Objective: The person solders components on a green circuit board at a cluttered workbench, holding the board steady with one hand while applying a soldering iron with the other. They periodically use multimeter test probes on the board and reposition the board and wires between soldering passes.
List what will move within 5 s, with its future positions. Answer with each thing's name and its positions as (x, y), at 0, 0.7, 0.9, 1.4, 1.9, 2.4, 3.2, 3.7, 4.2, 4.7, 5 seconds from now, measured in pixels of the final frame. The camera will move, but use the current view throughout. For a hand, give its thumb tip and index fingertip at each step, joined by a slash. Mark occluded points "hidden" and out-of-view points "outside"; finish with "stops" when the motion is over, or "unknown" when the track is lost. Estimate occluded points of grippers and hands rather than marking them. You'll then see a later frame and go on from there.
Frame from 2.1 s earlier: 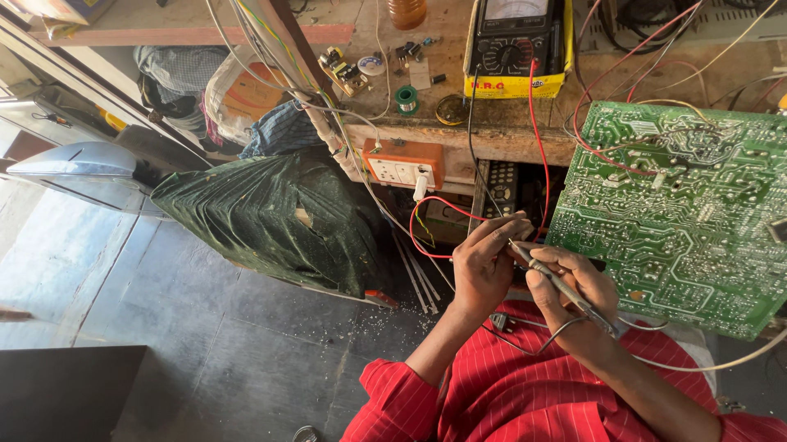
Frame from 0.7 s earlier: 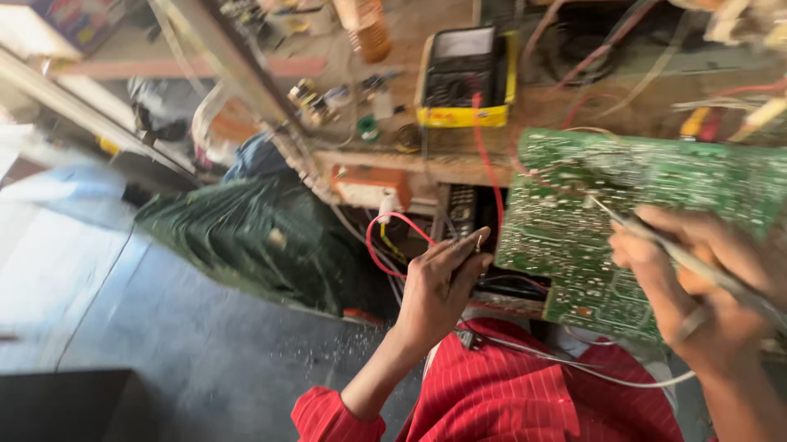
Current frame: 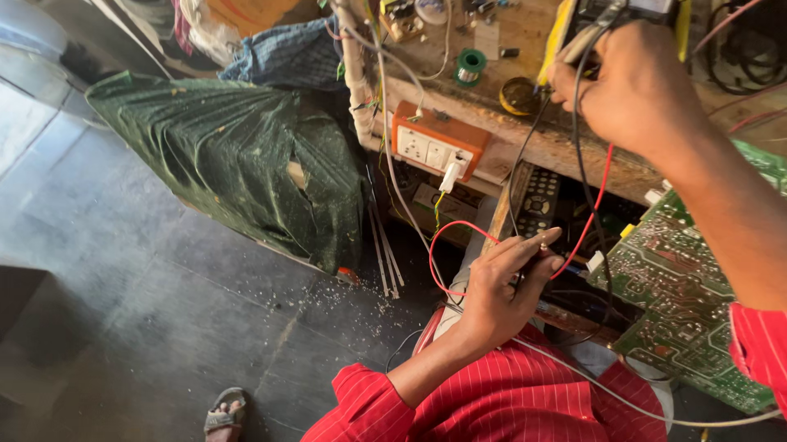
slim grey soldering iron: (593, 33) (593, 49) (589, 50) (589, 51) (600, 38) (573, 82) (604, 77) (620, 77) outside outside outside
red multimeter probe: (531, 258) (539, 258) (541, 257) (540, 256) (532, 253) (521, 252) (524, 253) (525, 253) (513, 250) (487, 241) (484, 238)
black multimeter probe: (519, 277) (524, 279) (526, 278) (525, 278) (517, 279) (507, 272) (511, 274) (511, 274) (501, 270) (476, 259) (471, 256)
left hand: (553, 264)/(555, 229) (563, 265)/(562, 229) (564, 264)/(561, 230) (562, 264)/(561, 228) (553, 263)/(552, 230) (540, 255)/(539, 229) (544, 257)/(544, 229) (545, 257)/(545, 228) (531, 256)/(536, 230) (500, 247)/(505, 225) (494, 245)/(498, 221)
right hand: (554, 72)/(561, 71) (555, 70)/(569, 80) (559, 72)/(570, 77) (558, 69)/(567, 72) (553, 71)/(561, 82) (543, 86)/(553, 89) (564, 79)/(558, 82) (573, 78)/(564, 77) outside/(770, 285) outside outside

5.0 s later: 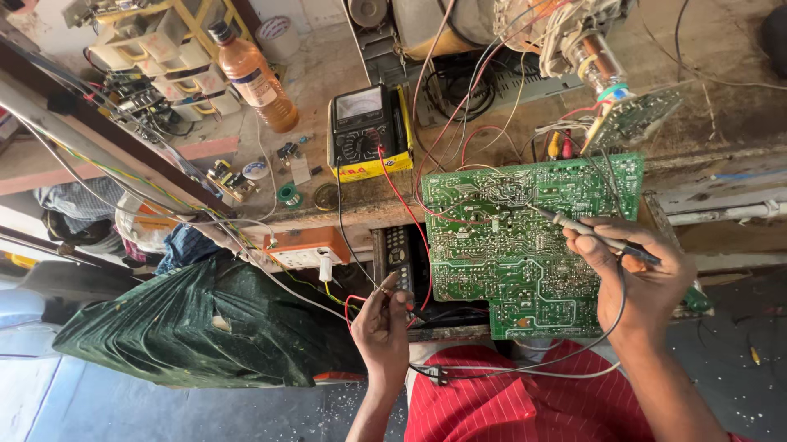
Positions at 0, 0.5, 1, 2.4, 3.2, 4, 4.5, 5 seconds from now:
slim grey soldering iron: (594, 235) (585, 232) (589, 231) (588, 230) (709, 252) hidden hidden hidden
red multimeter probe: (387, 296) (387, 296) (388, 296) (387, 298) (483, 240) (503, 251) (511, 248) (515, 253)
black multimeter probe: (385, 316) (383, 314) (384, 315) (383, 318) hidden (495, 288) (507, 285) (514, 290)
left hand: (397, 297)/(393, 277) (395, 297)/(392, 277) (396, 296)/(392, 276) (397, 298)/(394, 277) (485, 262)/(488, 226) (507, 225)/(499, 230) (517, 227)/(506, 231) (519, 229)/(511, 235)
right hand: (584, 241)/(596, 232) (577, 240)/(589, 229) (581, 234)/(588, 220) (590, 224)/(589, 223) (687, 249)/(687, 242) (681, 279)/(647, 242) (600, 288)/(598, 269) (527, 286)/(523, 273)

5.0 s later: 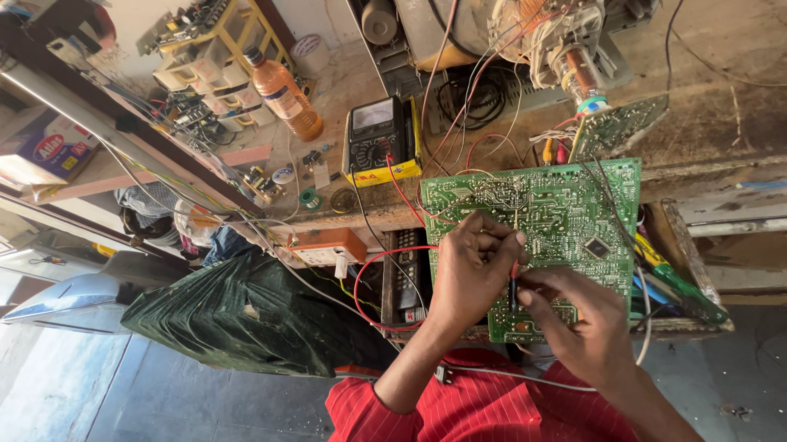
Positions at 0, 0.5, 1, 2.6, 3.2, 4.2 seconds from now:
red multimeter probe: (515, 258) (513, 249) (490, 221) (480, 214) (482, 219) (491, 221)
left hand: (520, 235)/(513, 241) (516, 248)/(507, 236) (483, 244)/(492, 221) (462, 242)/(482, 216) (464, 247)/(485, 220) (474, 253)/(493, 219)
right hand: (527, 292)/(523, 278) (519, 298)/(514, 277) (682, 262)/(680, 255) outside outside outside

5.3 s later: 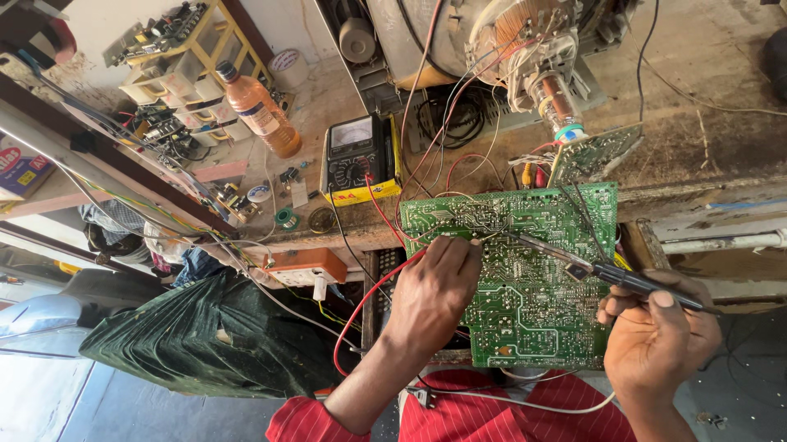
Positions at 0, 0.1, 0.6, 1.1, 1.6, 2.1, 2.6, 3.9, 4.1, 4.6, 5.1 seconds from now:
left hand: (466, 271)/(474, 244) (467, 272)/(475, 245) (471, 280)/(475, 272) (459, 265)/(467, 232) (465, 272)/(472, 255) (461, 278)/(462, 272) (464, 280)/(466, 269) (465, 280)/(465, 273) (465, 278)/(466, 272) stops
right hand: (658, 300)/(648, 292) (657, 298)/(644, 292) (654, 296)/(640, 293) (661, 300)/(648, 297) (675, 305)/(660, 300) (656, 301)/(642, 299) stops

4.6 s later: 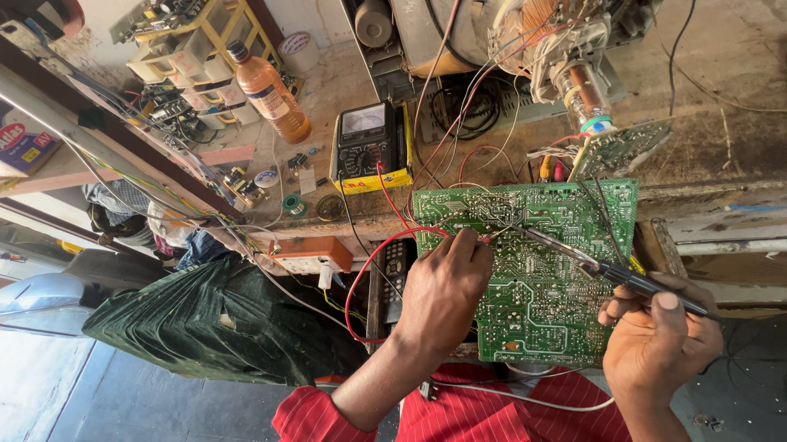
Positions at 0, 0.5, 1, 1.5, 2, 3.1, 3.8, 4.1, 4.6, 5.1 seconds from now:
left hand: (475, 271)/(476, 264) (474, 270)/(478, 260) (471, 268)/(475, 254) (472, 261)/(472, 254) (472, 258)/(471, 254) (478, 248)/(474, 248) (480, 246)/(475, 247) (473, 248)/(476, 243) (474, 251)/(483, 237) (473, 249)/(474, 248)

